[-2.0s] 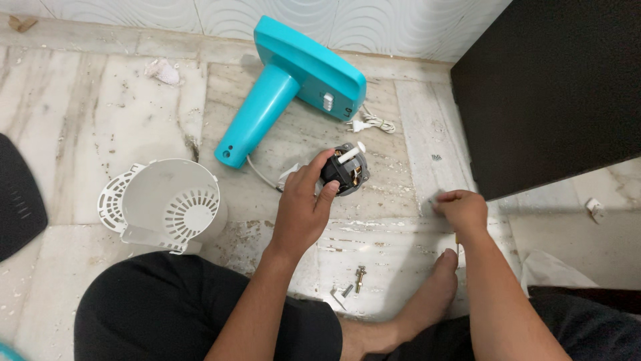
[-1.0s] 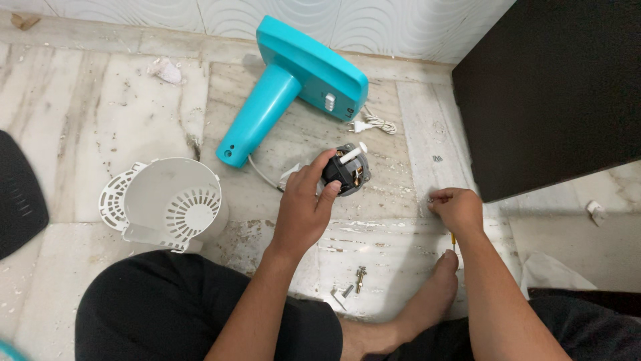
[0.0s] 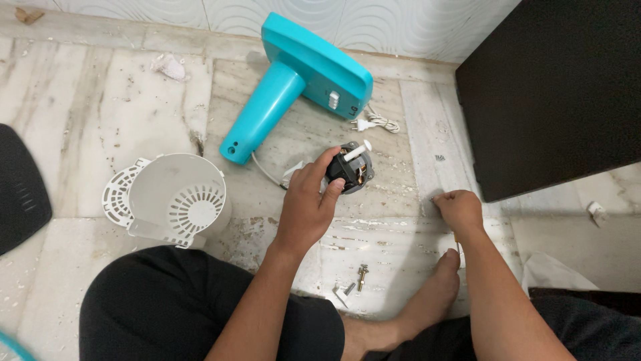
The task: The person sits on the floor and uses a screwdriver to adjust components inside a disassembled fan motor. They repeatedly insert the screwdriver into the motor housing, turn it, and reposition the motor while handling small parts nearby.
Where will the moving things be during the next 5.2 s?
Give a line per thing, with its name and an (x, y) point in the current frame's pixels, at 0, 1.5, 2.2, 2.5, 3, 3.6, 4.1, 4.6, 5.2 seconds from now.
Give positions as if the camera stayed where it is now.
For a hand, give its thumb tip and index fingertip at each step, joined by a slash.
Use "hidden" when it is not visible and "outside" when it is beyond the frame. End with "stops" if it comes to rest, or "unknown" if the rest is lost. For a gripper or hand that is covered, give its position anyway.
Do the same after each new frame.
grey fan motor with black gearbox: (352, 167) (365, 175) (367, 173) (367, 174) (366, 174) (364, 172) (364, 173) (363, 173) (358, 177)
yellow-handled screwdriver: (457, 243) (408, 156) (413, 159) (413, 159) (411, 159) (409, 158) (409, 157) (408, 160) (386, 174)
left hand: (342, 181)/(336, 148) (366, 207)/(360, 170) (367, 204)/(363, 167) (367, 204)/(364, 167) (366, 206)/(364, 168) (364, 202)/(362, 165) (365, 204)/(364, 174) (365, 202)/(365, 170) (365, 202)/(358, 179)
right hand: (436, 199)/(441, 204) (422, 145)/(421, 139) (428, 145)/(424, 144) (429, 146)/(425, 143) (420, 146)/(418, 149) (417, 142)/(410, 143) (417, 141)/(416, 146) (414, 146)/(415, 144) (396, 167)/(396, 171)

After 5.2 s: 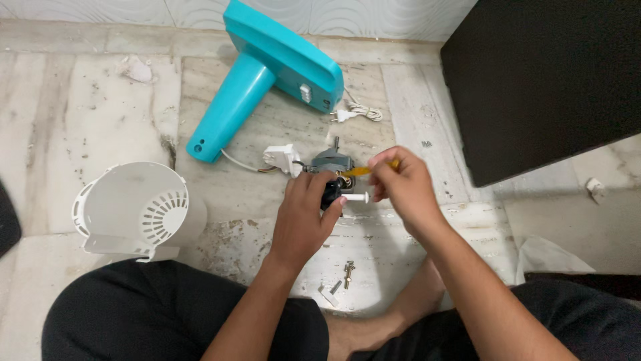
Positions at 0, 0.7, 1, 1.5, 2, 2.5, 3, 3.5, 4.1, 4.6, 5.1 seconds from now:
yellow-handled screwdriver: (361, 170) (375, 179) (378, 181) (374, 187) (373, 187) (375, 183) (502, 106) (454, 143) (431, 145) (420, 151) (419, 150)
left hand: (342, 201)/(333, 177) (340, 200)/(326, 172) (339, 199)/(327, 175) (348, 217)/(332, 177) (339, 214)/(335, 180) (341, 214)/(334, 178) stops
right hand: (373, 161)/(374, 166) (394, 174)/(383, 174) (390, 180)/(381, 177) (388, 170)/(390, 197) (374, 193)/(380, 195) (376, 191)/(378, 191) (503, 120)/(484, 145) (445, 156)/(445, 152) (422, 158)/(423, 148) (411, 161)/(415, 159) (413, 159)/(422, 160)

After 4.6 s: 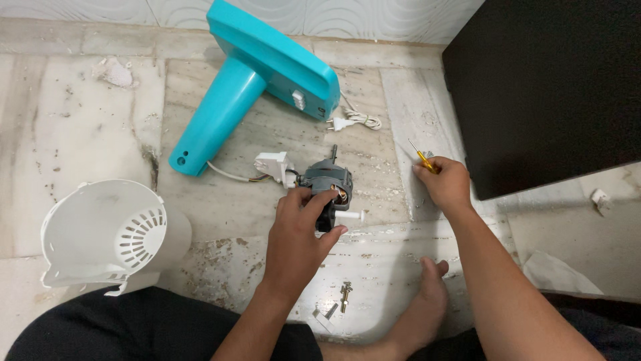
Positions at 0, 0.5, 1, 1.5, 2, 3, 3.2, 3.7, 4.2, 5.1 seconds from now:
yellow-handled screwdriver: (424, 159) (423, 158) (430, 176) (431, 176) (428, 178) (415, 176) (419, 180) (446, 177) (426, 181) (374, 195)
left hand: (345, 233)/(333, 193) (344, 233)/(332, 193) (341, 234)/(330, 195) (341, 234)/(329, 194) (340, 234)/(329, 194) (341, 234)/(328, 194) (341, 235)/(328, 196) (340, 235)/(329, 197) (340, 235)/(330, 196) (328, 218)/(321, 186)
right hand: (415, 170)/(418, 168) (416, 168)/(426, 169) (423, 194)/(430, 200) (423, 191)/(431, 190) (418, 195)/(431, 193) (413, 188)/(421, 183) (418, 195)/(427, 191) (436, 201)/(437, 193) (424, 203)/(424, 196) (351, 211)/(342, 204)

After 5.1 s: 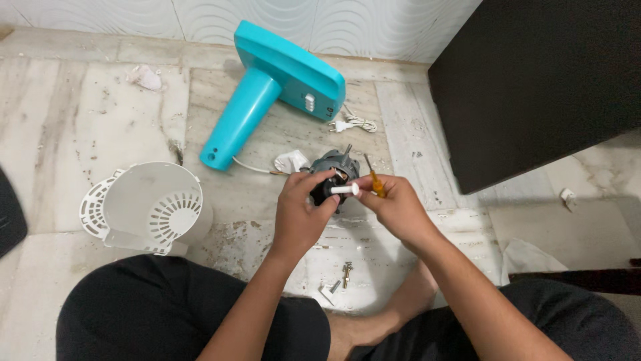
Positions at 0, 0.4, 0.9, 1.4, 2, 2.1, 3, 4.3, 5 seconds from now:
grey fan motor with black gearbox: (334, 174) (330, 167) (326, 167) (320, 166) (318, 167) (317, 167) (301, 172) (318, 162) (315, 160)
yellow-handled screwdriver: (376, 180) (352, 196) (364, 188) (361, 188) (366, 182) (365, 184) (337, 203) (356, 164) (350, 168)
left hand: (336, 198)/(331, 170) (329, 191)/(323, 166) (331, 188)/(318, 162) (334, 194)/(327, 166) (332, 194)/(322, 163) (332, 194)/(321, 165) (311, 196)/(263, 177) (314, 183)/(307, 174) (309, 177)/(306, 176)
right hand: (355, 194)/(348, 188) (334, 211)/(338, 194) (346, 194)/(343, 186) (345, 195)/(341, 187) (344, 199)/(340, 192) (343, 199)/(339, 193) (316, 218)/(311, 204) (362, 167)/(360, 163) (358, 169)/(357, 166)

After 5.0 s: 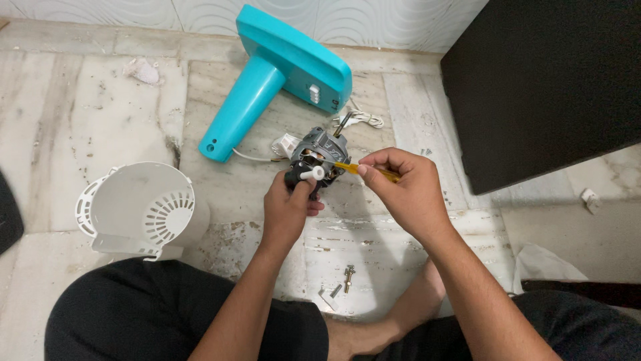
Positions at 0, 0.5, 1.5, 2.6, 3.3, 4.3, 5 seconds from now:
grey fan motor with black gearbox: (317, 159) (316, 159) (324, 160) (343, 171) stops
yellow-handled screwdriver: (353, 168) (441, 150) (374, 163) (365, 188) (367, 190) (364, 198) (355, 203)
left hand: (310, 177)/(307, 175) (307, 176)/(307, 176) (320, 176)/(315, 173) (320, 175)/(332, 186) (322, 176)/(329, 183) stops
right hand: (361, 170)/(360, 166) (428, 164)/(435, 168) (366, 173)/(366, 177) (351, 193)/(349, 198) (351, 196)/(347, 198) (348, 197)/(348, 197) (345, 203)/(351, 207)

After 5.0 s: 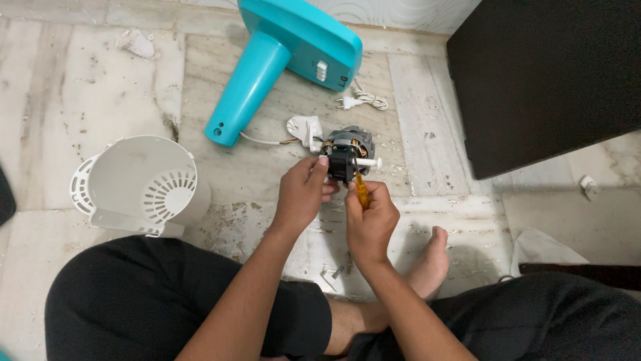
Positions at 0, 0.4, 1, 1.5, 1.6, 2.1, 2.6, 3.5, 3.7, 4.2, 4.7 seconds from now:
grey fan motor with black gearbox: (347, 152) (346, 151) (344, 149) (325, 141) (316, 142) (309, 152) (313, 151) (321, 153) (321, 152) (331, 150) (342, 154)
yellow-handled screwdriver: (361, 187) (367, 176) (369, 174) (362, 164) (356, 161) (333, 170) (333, 171) (325, 177) (322, 183) (324, 185) (357, 178)
left hand: (323, 158)/(331, 167) (325, 159)/(333, 166) (345, 158)/(315, 166) (298, 157)/(308, 161) (283, 164)/(301, 166) (273, 174)/(301, 170) (277, 173)/(299, 174) (287, 170)/(300, 176) (287, 169)/(299, 178) (303, 156)/(304, 169) (341, 160)/(308, 163)
right hand: (350, 186)/(356, 191) (355, 178)/(354, 178) (348, 178)/(346, 180) (337, 174)/(334, 174) (333, 177)/(329, 176) (313, 186)/(308, 186) (313, 187)/(310, 191) (310, 191)/(311, 195) (308, 189)/(312, 190) (318, 191)/(320, 185) (346, 186)/(348, 190)

